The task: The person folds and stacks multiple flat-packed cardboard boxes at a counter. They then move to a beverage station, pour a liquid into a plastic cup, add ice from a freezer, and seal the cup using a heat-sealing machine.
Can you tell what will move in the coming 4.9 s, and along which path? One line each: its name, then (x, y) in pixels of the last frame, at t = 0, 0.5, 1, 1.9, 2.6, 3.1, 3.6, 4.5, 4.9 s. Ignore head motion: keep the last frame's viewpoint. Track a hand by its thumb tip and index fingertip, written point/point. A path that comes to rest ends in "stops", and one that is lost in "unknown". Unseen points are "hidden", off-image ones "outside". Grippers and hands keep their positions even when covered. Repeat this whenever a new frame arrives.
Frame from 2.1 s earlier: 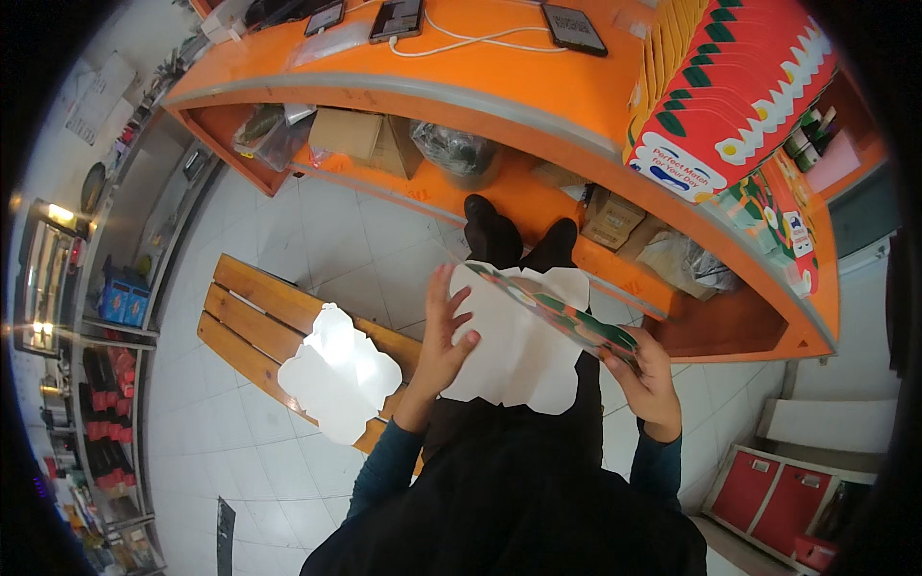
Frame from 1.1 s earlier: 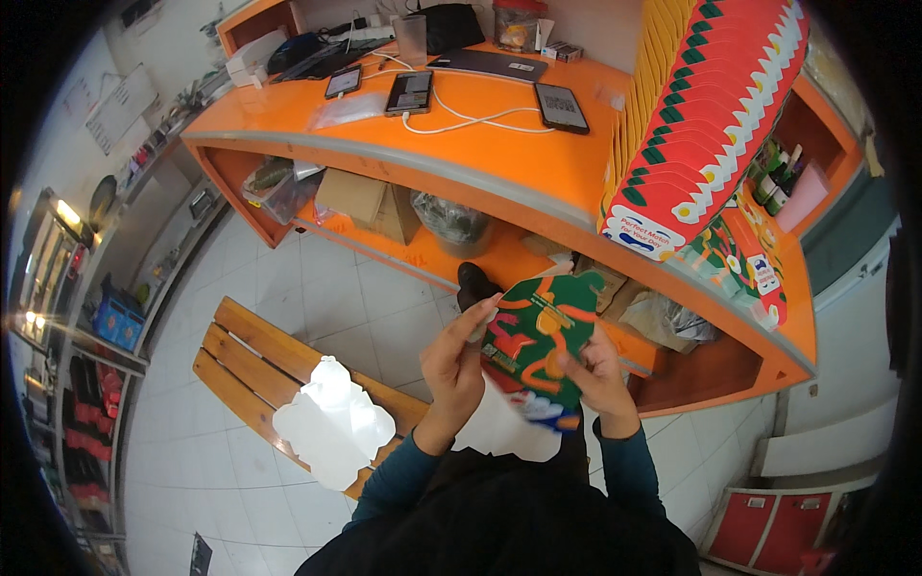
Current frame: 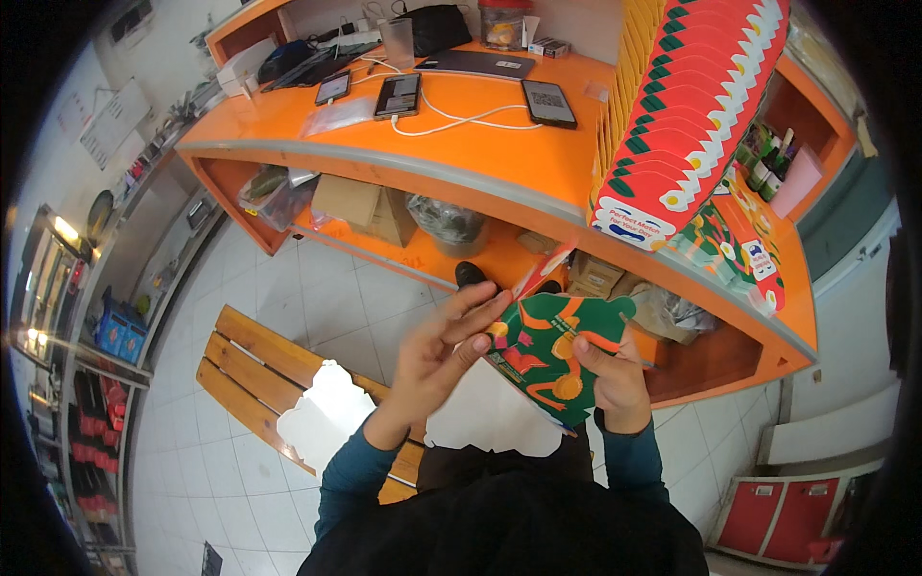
colorful printed cardboard food box: (550, 343) (544, 310) (524, 297) (530, 302) (510, 320) (506, 339) (527, 358) (552, 357) (547, 339)
left hand: (492, 346)/(496, 298) (532, 372)/(541, 323) (505, 359)/(484, 339) (494, 325)/(470, 294) (501, 330)/(441, 255) (500, 342)/(486, 331) (487, 337)/(489, 325) (498, 343)/(513, 329) (493, 330)/(496, 288)
right hand: (578, 341)/(574, 298) (596, 287)/(567, 266) (545, 324)/(547, 289) (550, 327)/(529, 294) (524, 345)/(521, 298) (537, 353)/(497, 319) (535, 356)/(527, 321) (567, 358)/(562, 310) (549, 357)/(542, 309)

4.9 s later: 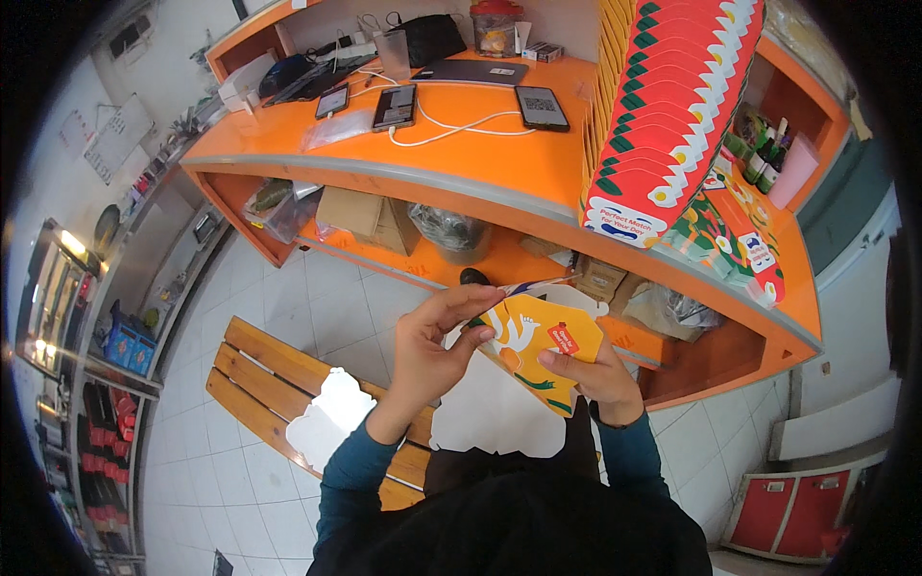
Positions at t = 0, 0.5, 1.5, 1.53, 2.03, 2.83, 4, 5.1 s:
colorful printed cardboard food box: (542, 338) (520, 312) (524, 297) (526, 298) (519, 322) (562, 219) hidden hidden
left hand: (489, 331)/(489, 289) (518, 378)/(512, 346) (508, 333)/(458, 286) (511, 332)/(458, 278) (485, 384)/(484, 238) (548, 328)/(485, 219) unknown
right hand: (544, 356)/(537, 309) (555, 299)/(537, 279) (535, 329)/(529, 298) (536, 329)/(529, 297) (536, 380)/(492, 353) (551, 305)/(660, 225) unknown

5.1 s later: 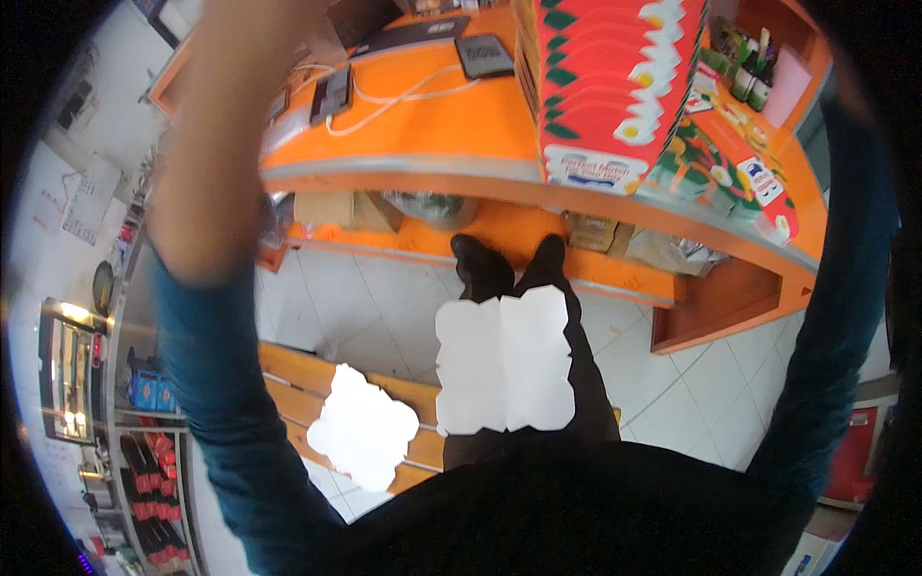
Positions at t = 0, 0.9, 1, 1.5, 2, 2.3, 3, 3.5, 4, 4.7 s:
colorful printed cardboard food box: (504, 361) (473, 357) (440, 358) (435, 361) (386, 338) (355, 453) (415, 397) (450, 292) (356, 291) (374, 276)
left hand: (591, 179)/outside (478, 396)/(442, 364) (448, 381)/(389, 338) (447, 331)/(412, 310) (454, 376)/(457, 380) (393, 340)/(375, 335) (448, 341)/(453, 325) (480, 337)/(461, 289) (430, 334)/(405, 319) (403, 304)/(374, 275)

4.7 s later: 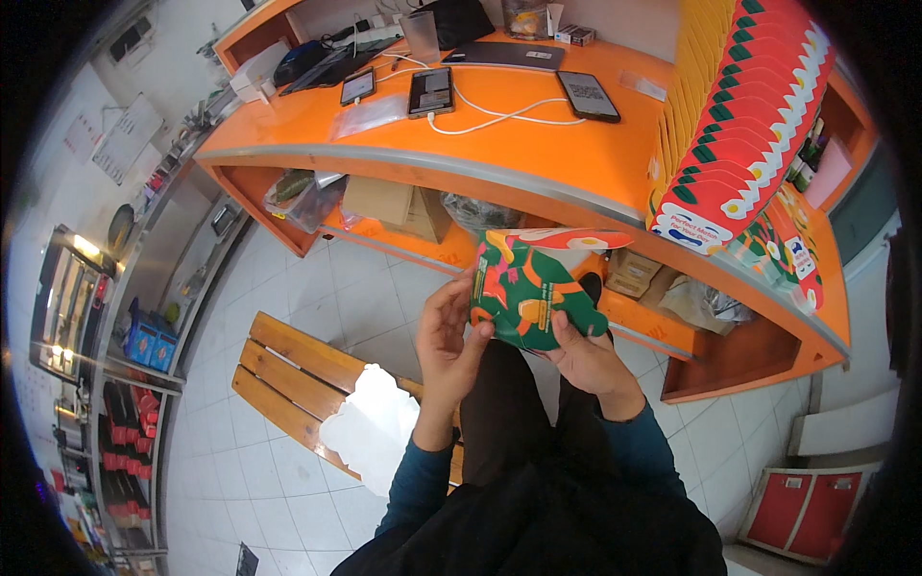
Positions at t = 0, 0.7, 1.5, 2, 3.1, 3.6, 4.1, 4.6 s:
colorful printed cardboard food box: (536, 288) (514, 297) (533, 341) (536, 372) (578, 333) (581, 332) (554, 314) (575, 305)
left hand: (499, 320)/(473, 287) (497, 300)/(458, 249) (550, 343)/(514, 295) (514, 328)/(511, 308) (516, 332)/(517, 289) (532, 330)/(519, 293) (537, 346)/(496, 278) (543, 358)/(521, 299)
right hand: (568, 298)/(539, 283) (547, 344)/(520, 306) (549, 401)/(540, 292) (552, 356)/(594, 276) (586, 347)/(576, 315) (578, 346)/(567, 312) (563, 321)/(557, 298) (589, 320)/(585, 293)

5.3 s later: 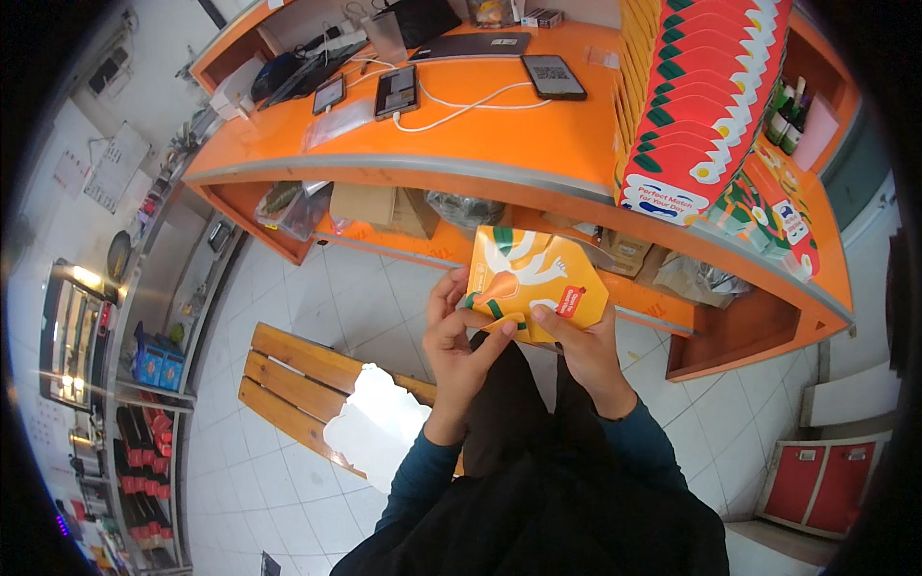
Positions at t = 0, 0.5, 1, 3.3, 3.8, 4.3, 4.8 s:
left hand: (512, 326)/(498, 329) (512, 326)/(486, 307) (528, 335)/(474, 239) unknown
right hand: (543, 309)/(546, 278) (546, 298)/(543, 265) (527, 337)/(511, 279) unknown

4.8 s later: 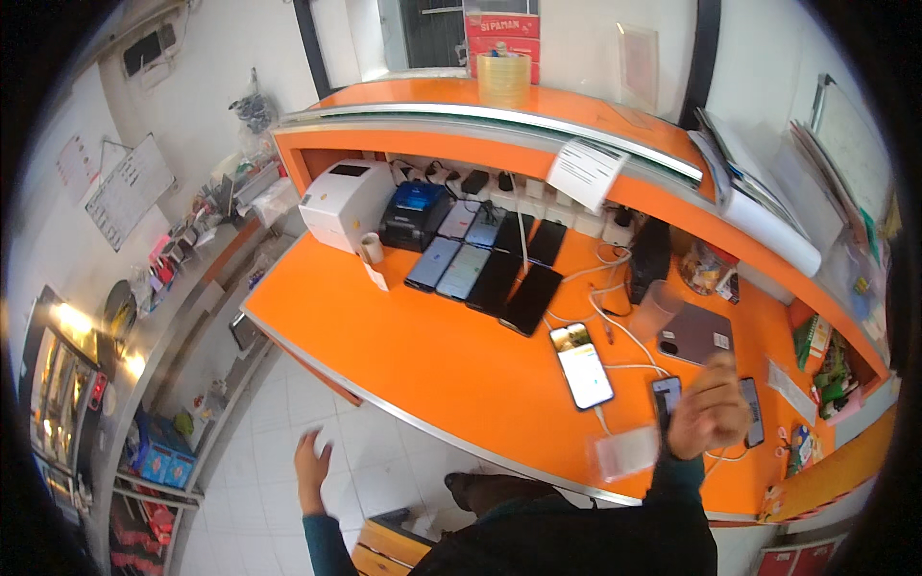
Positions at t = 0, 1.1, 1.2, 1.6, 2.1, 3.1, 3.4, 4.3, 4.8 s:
left hand: (333, 448)/(322, 433) (217, 539)/(216, 539) (218, 558)/(220, 559) (207, 570)/(214, 571) (150, 558)/(155, 559) unknown
right hand: (721, 427)/(715, 419) (55, 428)/(52, 429) unknown

